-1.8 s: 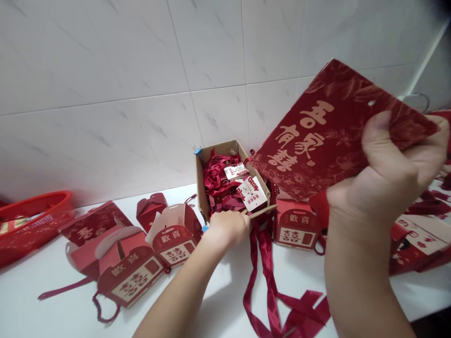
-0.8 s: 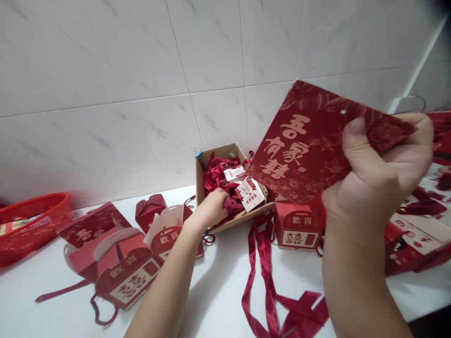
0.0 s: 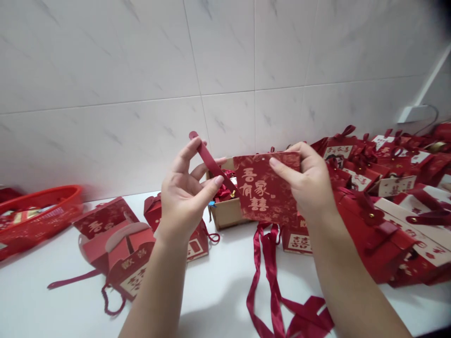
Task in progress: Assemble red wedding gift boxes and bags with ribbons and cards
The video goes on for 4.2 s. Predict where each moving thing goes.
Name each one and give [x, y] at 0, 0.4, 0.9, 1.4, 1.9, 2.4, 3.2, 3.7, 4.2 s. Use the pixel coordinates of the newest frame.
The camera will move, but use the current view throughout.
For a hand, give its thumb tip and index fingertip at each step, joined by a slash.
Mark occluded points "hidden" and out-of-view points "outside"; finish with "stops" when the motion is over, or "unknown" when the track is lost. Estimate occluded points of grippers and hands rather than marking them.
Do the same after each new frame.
red gift bag with gold characters: [266, 188] [246, 212] [248, 210] [246, 209] [245, 209] [246, 222] [252, 231] [244, 237] [246, 219]
dark red handle strap: [210, 161] [210, 162] [213, 160] [221, 167] [201, 171] [205, 173] [220, 185] [213, 188] [220, 178]
left hand: [227, 179]/[208, 142] [218, 171]/[217, 164] [232, 181]/[219, 155] [236, 184]/[224, 154] [230, 183]/[200, 142] [233, 193]/[211, 148] [227, 199]/[226, 179] [221, 207]/[223, 176] [229, 196]/[220, 175]
right hand: [271, 161]/[284, 164] [242, 181]/[234, 184] [244, 175]/[239, 182] [240, 180]/[236, 179] [244, 181]/[235, 176] [244, 181]/[237, 191] [232, 195]/[233, 200] [228, 202]/[226, 208] [236, 187]/[233, 190]

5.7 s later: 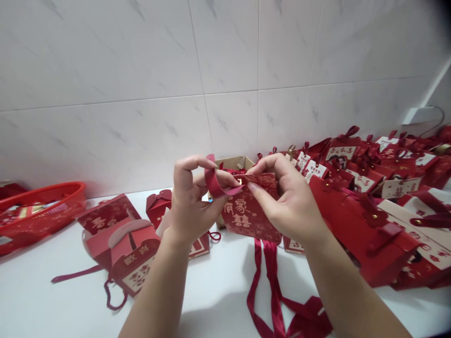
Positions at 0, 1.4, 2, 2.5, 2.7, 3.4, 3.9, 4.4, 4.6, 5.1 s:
red gift bag with gold characters: [250, 210] [243, 217] [249, 212] [244, 212] [243, 211] [240, 206] [238, 210] [242, 205] [242, 205] [244, 199]
dark red handle strap: [213, 182] [223, 169] [226, 177] [218, 191] [220, 190] [225, 199] [224, 201] [223, 187] stops
left hand: [230, 192]/[215, 172] [237, 189]/[198, 140] [223, 183]/[221, 170] [222, 187]/[217, 180] [221, 190]/[215, 188] [238, 196]/[230, 197] [237, 199]/[234, 198] [235, 187]/[230, 158] [233, 184]/[230, 158] [237, 186]/[239, 171]
right hand: [253, 185]/[254, 176] [236, 194]/[242, 183] [248, 197]/[252, 190] [247, 205]/[247, 202] [249, 205]/[248, 202] [252, 202]/[253, 211] [248, 206]/[254, 214] [248, 197]/[252, 197] [248, 197]/[251, 196] [250, 197]/[254, 206]

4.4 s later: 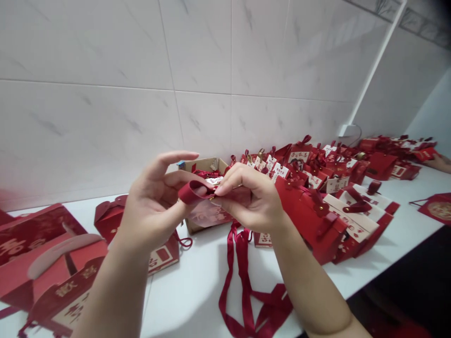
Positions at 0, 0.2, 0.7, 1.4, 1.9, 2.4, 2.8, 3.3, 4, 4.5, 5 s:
red gift bag with gold characters: [211, 208] [210, 209] [216, 202] [219, 183] [218, 185] [224, 194] [227, 200] [227, 201] [224, 206] [220, 205] [210, 216]
dark red handle strap: [192, 192] [190, 189] [195, 190] [196, 220] [199, 202] [201, 198] [207, 211] [209, 210] [207, 203] [205, 197] [209, 172]
left hand: [204, 190]/[199, 161] [202, 188]/[200, 161] [206, 189]/[208, 174] [204, 220]/[196, 195] [206, 202]/[199, 189] [208, 198]/[206, 191] [208, 203]/[213, 203] [206, 200]/[213, 202] [207, 198]/[207, 196] [199, 199]/[200, 191] [206, 187]/[192, 166]
right hand: [217, 200]/[221, 200] [218, 200]/[221, 199] [219, 200]/[223, 208] [223, 202]/[227, 219] [222, 195]/[222, 208] [219, 194]/[220, 197] [221, 202]/[208, 189] [221, 200]/[212, 194] [220, 194]/[214, 196] [218, 194]/[214, 197] [211, 190]/[213, 177]

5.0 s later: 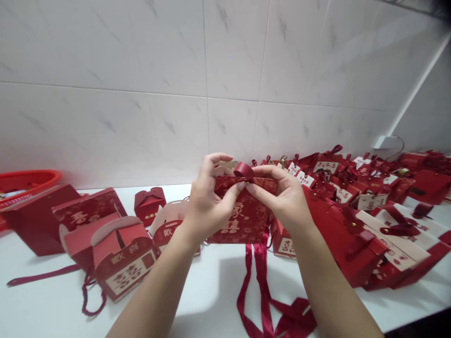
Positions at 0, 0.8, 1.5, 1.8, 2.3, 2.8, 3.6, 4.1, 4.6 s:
red gift bag with gold characters: [241, 212] [246, 229] [291, 168] [327, 156] [300, 179] [238, 172] [238, 172] [237, 182] [242, 165]
dark red handle strap: [243, 172] [234, 183] [349, 145] [398, 152] [340, 149] [240, 152] [240, 152] [239, 156] [239, 157]
cardboard box of ribbons and cards: [227, 174] [227, 174] [227, 174] [227, 174] [227, 174] [227, 174] [234, 194] [226, 220] [225, 219]
left hand: [243, 184]/[233, 164] [241, 183]/[238, 187] [197, 163]/[193, 147] [191, 167]/[184, 151] [197, 168]/[191, 153] [203, 167]/[201, 156] [236, 218]/[241, 207] [225, 254]/[234, 256] [222, 261]/[243, 259]
right hand: [247, 188]/[249, 176] [241, 200]/[245, 196] [316, 154]/[325, 163] [365, 147]/[376, 174] [329, 156]/[334, 160] [295, 163]/[301, 157] [269, 162]/[268, 159] [238, 160]/[244, 161] [249, 152]/[254, 151]

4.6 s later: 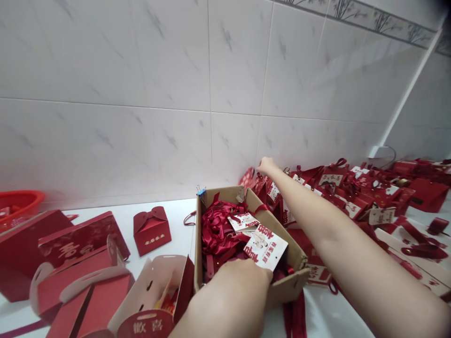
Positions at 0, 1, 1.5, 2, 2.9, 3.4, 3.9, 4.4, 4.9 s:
cardboard box of ribbons and cards: [245, 249] hidden hidden [249, 253] [214, 246] [204, 243] [200, 239] stops
plain red gift bag with window: [408, 283] [408, 283] [408, 283] [408, 283] [408, 283] outside [390, 185] [253, 213] [256, 198]
right hand: [256, 166]/[260, 165] [281, 184]/[283, 182] unknown

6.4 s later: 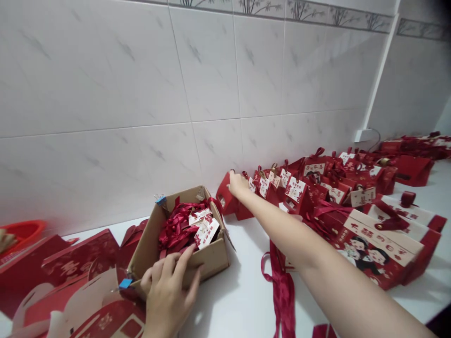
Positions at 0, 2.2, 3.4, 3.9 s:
cardboard box of ribbons and cards: [182, 242] [191, 225] [198, 196] [198, 196]
left hand: [193, 264]/[192, 246] [240, 187]/[231, 180] [282, 174]/[279, 174] [285, 181]/[281, 181]

